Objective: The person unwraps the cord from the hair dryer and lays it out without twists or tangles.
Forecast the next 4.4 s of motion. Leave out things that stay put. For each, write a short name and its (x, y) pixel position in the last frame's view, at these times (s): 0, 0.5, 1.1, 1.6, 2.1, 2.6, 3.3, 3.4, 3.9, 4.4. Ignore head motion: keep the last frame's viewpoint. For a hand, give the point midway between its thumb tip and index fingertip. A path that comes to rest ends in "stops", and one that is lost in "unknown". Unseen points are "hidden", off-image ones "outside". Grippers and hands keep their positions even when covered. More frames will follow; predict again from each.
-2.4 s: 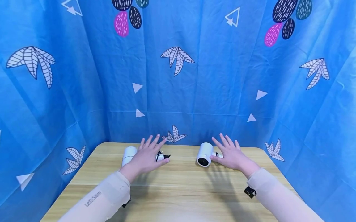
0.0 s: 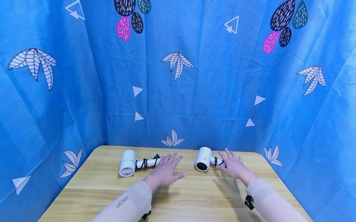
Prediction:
left hand: (182, 165) (187, 167) (191, 164) (194, 160) stops
right hand: (216, 160) (217, 160) (219, 160) (221, 160) (220, 161) (221, 165) (221, 169) (221, 169) (218, 169) (217, 171)

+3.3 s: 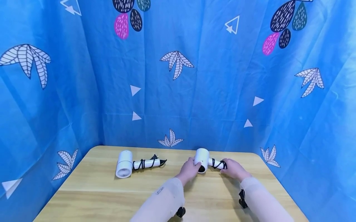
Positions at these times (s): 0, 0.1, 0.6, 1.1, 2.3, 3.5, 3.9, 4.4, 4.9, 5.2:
white hair dryer with black cord: (209, 162) (208, 162) (206, 163) (205, 164) (203, 167) (197, 172) (194, 172) (189, 170) (185, 170) (183, 168)
left hand: (195, 161) (195, 162) (193, 160) (193, 160) (193, 162) (187, 170) (182, 170) (177, 170) (174, 170) (171, 169)
right hand: (219, 169) (219, 170) (216, 170) (215, 172) (213, 175) (209, 179) (207, 178) (203, 176) (199, 176) (196, 174)

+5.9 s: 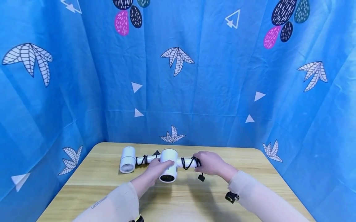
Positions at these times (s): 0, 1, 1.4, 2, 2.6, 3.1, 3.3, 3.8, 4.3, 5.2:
white hair dryer with black cord: (179, 163) (173, 164) (173, 164) (172, 162) (172, 162) (172, 163) (171, 163) (171, 165) stops
left hand: (167, 163) (161, 165) (160, 165) (159, 164) (159, 163) (158, 163) (159, 164) (157, 165) stops
right hand: (193, 167) (187, 164) (188, 163) (191, 161) (196, 169) (197, 172) (197, 172) (194, 169) (194, 159) (195, 149)

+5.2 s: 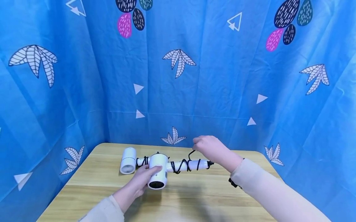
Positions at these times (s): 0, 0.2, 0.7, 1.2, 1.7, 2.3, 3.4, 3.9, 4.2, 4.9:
white hair dryer with black cord: (169, 167) (169, 167) (169, 169) (169, 169) (168, 169) (166, 167) (164, 166) (162, 166) stops
left hand: (155, 167) (155, 167) (155, 169) (155, 169) (153, 169) (152, 168) (149, 166) stops
right hand: (195, 151) (193, 149) (192, 151) (194, 152) (194, 156) (197, 161) (198, 176) (197, 177) (198, 176) (202, 162)

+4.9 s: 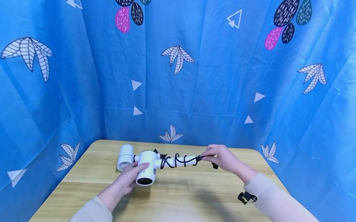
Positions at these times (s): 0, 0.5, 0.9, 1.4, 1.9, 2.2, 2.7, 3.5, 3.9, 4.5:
right hand: (200, 160) (200, 149) (200, 144) (200, 141) (200, 141) (200, 142) (200, 145) (197, 154) (198, 160) (196, 168)

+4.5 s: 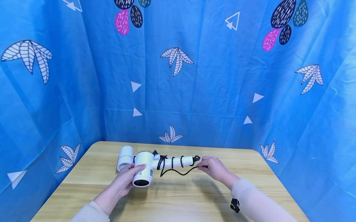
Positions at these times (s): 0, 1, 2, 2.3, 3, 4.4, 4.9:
right hand: (196, 169) (200, 176) (200, 171) (201, 164) (196, 152) (195, 140) (194, 142)

